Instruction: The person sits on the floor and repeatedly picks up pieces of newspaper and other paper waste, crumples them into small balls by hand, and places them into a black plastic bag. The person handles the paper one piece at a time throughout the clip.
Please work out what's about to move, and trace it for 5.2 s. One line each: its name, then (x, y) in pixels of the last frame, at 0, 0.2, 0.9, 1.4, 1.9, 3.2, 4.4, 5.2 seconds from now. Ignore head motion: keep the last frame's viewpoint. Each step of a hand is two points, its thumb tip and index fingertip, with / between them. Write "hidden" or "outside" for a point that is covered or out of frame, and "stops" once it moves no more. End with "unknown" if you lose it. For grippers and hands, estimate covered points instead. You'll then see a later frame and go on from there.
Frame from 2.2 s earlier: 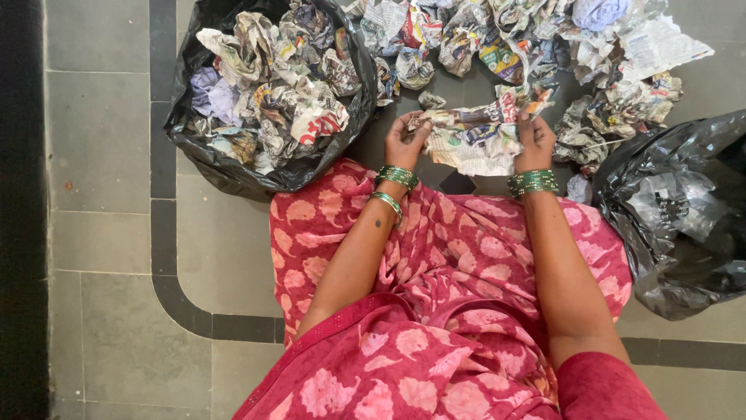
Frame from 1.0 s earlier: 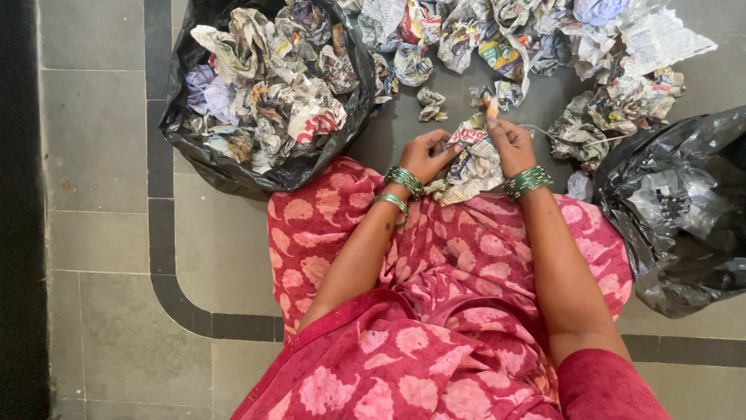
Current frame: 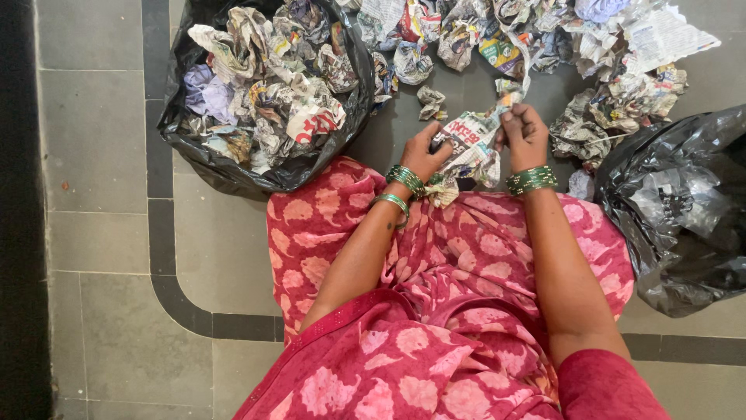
newspaper piece with red lettering: (470, 147) (454, 131) (459, 143) (462, 155) (428, 143) (430, 143) (438, 164) (427, 159)
left hand: (450, 143)/(442, 134) (443, 130)/(432, 116) (428, 122)/(431, 109) (454, 145)/(455, 129) (422, 131)/(424, 111) (419, 122)/(425, 114) (434, 131)/(442, 123) (418, 129)/(430, 123)
right hand: (505, 115)/(502, 115) (485, 134)/(486, 109) (486, 126)/(501, 109) (473, 149)/(479, 123) (436, 179)/(421, 138) (439, 157)/(439, 139) (436, 159)/(433, 138) (423, 171)/(420, 134)

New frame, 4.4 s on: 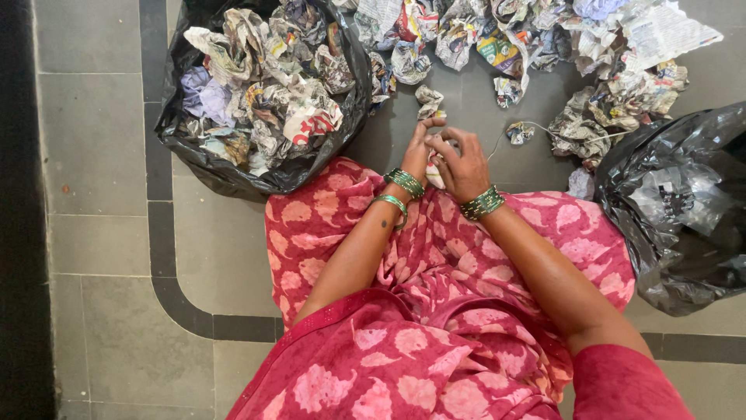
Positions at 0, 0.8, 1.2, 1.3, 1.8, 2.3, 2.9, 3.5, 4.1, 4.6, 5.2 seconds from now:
newspaper piece with red lettering: (438, 163) (427, 158) (445, 153) (453, 155) (450, 161) (443, 157) (445, 154) (441, 155) hidden hidden hidden
left hand: (434, 130)/(442, 123) (418, 128)/(430, 122) (439, 142)/(448, 117) (449, 150)/(459, 125) (448, 136)/(460, 128) (442, 134)/(450, 124) (432, 125)/(442, 113) (351, 146)/(348, 118) (240, 153)/(193, 125) (225, 180)/(164, 145) (296, 161)/(273, 131)
right hand: (436, 158)/(433, 137) (422, 170)/(419, 133) (454, 154)/(448, 135) (462, 149)/(460, 136) (461, 150)/(451, 129) (441, 157)/(436, 129) (444, 163)/(442, 141) (427, 141)/(431, 149) (303, 152)/(275, 89) (271, 152)/(249, 109) (359, 97)/(368, 59)

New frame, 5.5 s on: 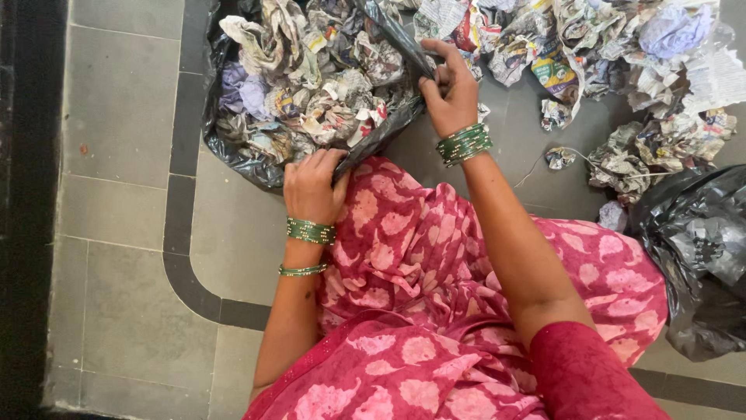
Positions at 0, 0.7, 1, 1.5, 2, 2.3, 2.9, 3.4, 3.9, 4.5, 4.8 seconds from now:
black bag of crumpled paper: (312, 84) (311, 83) (312, 86) (303, 95) stops
clear plastic wrapper: hidden hidden hidden (477, 97) (483, 151) (478, 146) (482, 153) (478, 161) (481, 159) (482, 160) (486, 147)
left hand: (348, 169)/(343, 153) (348, 164)/(339, 152) (348, 163)/(339, 147) (387, 168)/(381, 142) (469, 149)/(462, 127) (469, 151)/(459, 126) (472, 155)/(469, 127) (468, 158)/(475, 147) (479, 158)/(480, 143) (483, 162)/(481, 132) (482, 159)/(471, 132)
right hand: (430, 80)/(429, 47) (404, 76)/(409, 37) (420, 84)/(416, 67) (500, 112)/(495, 106) (506, 158)/(521, 146) (497, 160)/(508, 139) (490, 161)/(498, 143) (494, 159)/(488, 151) (505, 160)/(490, 149) (486, 164)/(488, 150) (492, 158)/(498, 148)

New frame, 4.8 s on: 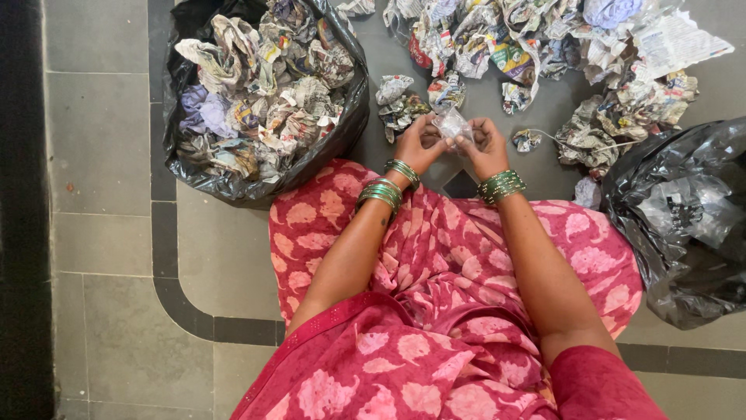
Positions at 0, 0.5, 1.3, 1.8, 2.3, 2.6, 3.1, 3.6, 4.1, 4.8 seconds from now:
clear plastic wrapper: (452, 128) (450, 135) (453, 144) (457, 148) (446, 135) (451, 137) (451, 144) (466, 145) (735, 202) hidden
black bag of plastic waste: (681, 222) (681, 222) (681, 222) (681, 222) (681, 222) (681, 222) (681, 222) (681, 222) (681, 222) (667, 160)
left hand: (450, 141)/(436, 116) (444, 138)/(443, 112) (447, 141)/(442, 130) (451, 140)/(453, 132) (445, 137)/(440, 122) (447, 136)/(447, 134) (443, 133)/(446, 137) (462, 146)/(463, 131) (628, 223)/(633, 196) (591, 173)/(587, 139)
right hand: (459, 138)/(464, 128) (451, 144)/(457, 120) (460, 141)/(456, 132) (464, 139)/(456, 138) (457, 141)/(452, 122) (456, 139)/(459, 131) (454, 143)/(454, 136) (468, 153)/(470, 130) (729, 216)/(740, 199) (615, 163)/(621, 161)

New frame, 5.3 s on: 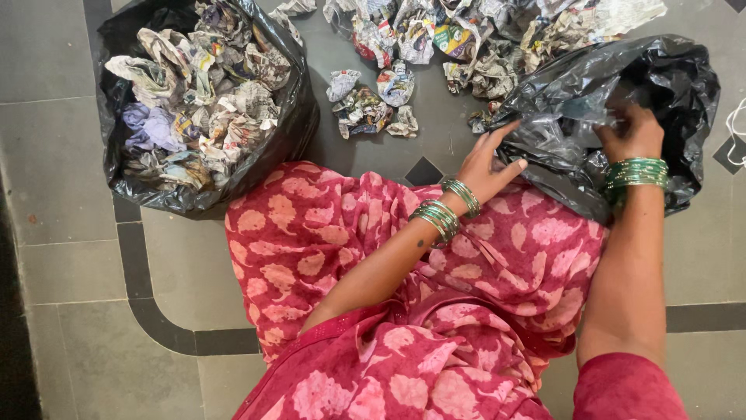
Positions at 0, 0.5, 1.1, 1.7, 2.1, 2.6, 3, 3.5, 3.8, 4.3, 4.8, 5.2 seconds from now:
black bag of plastic waste: (608, 123) (605, 121) (594, 133) stops
white paper scrap: (402, 123) (402, 123) (402, 123) (402, 123) (395, 131) (396, 131) (398, 139) (384, 133) (395, 136) (410, 137) (400, 137) (407, 126)
left hand: (523, 163)/(515, 120) (522, 165)/(511, 117) (420, 141)/(418, 114) (380, 144)/(369, 110) (389, 135)/(390, 117) (402, 143)/(395, 117) (392, 133)/(391, 124) (369, 111)/(367, 103) (397, 126)/(387, 111) (401, 145)/(399, 137) (395, 134)/(388, 118) (400, 134)/(394, 120)
right hand: (600, 129)/(618, 113) (609, 132)/(631, 110) (450, 134)/(443, 116) (411, 148)/(405, 129) (407, 162)/(396, 134) (408, 137)/(404, 129) (401, 139)/(405, 127) (397, 144)/(405, 125) (400, 138)/(403, 134) (414, 120)/(414, 124) (399, 143)/(404, 131) (411, 128)/(414, 117)

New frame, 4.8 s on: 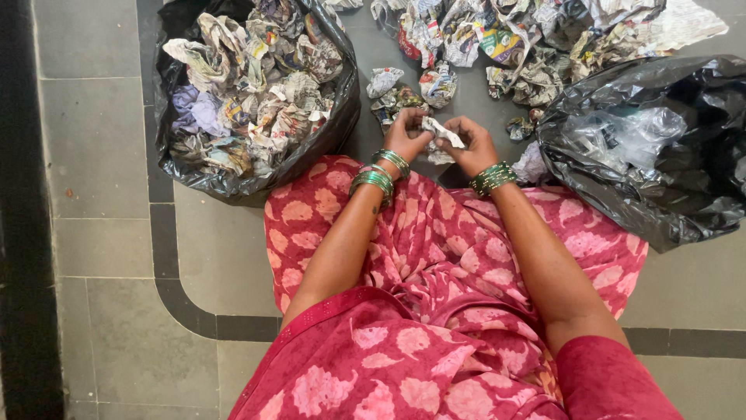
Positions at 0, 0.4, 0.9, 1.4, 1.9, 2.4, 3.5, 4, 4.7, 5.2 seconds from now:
white paper scrap: (442, 136) (450, 126) (441, 116) (446, 140) (448, 144) (454, 141) (475, 111) (446, 125) (440, 131) (445, 137)
left hand: (433, 133)/(427, 117) (439, 134)/(433, 120) (408, 110)/(393, 93) (440, 127)/(430, 96) (431, 117)/(429, 100) (439, 128)/(436, 118) (448, 142)/(441, 134) (420, 106)/(429, 111) (429, 125)/(430, 105) (433, 132)/(443, 117)
right hand: (439, 142)/(444, 131) (452, 129)/(455, 118) (468, 124)/(472, 112) (446, 131)/(450, 126) (449, 130)/(451, 119) (478, 108)/(479, 113) (479, 113)/(490, 101) (481, 128)/(458, 99) (448, 134)/(456, 98) (462, 133)/(465, 128)

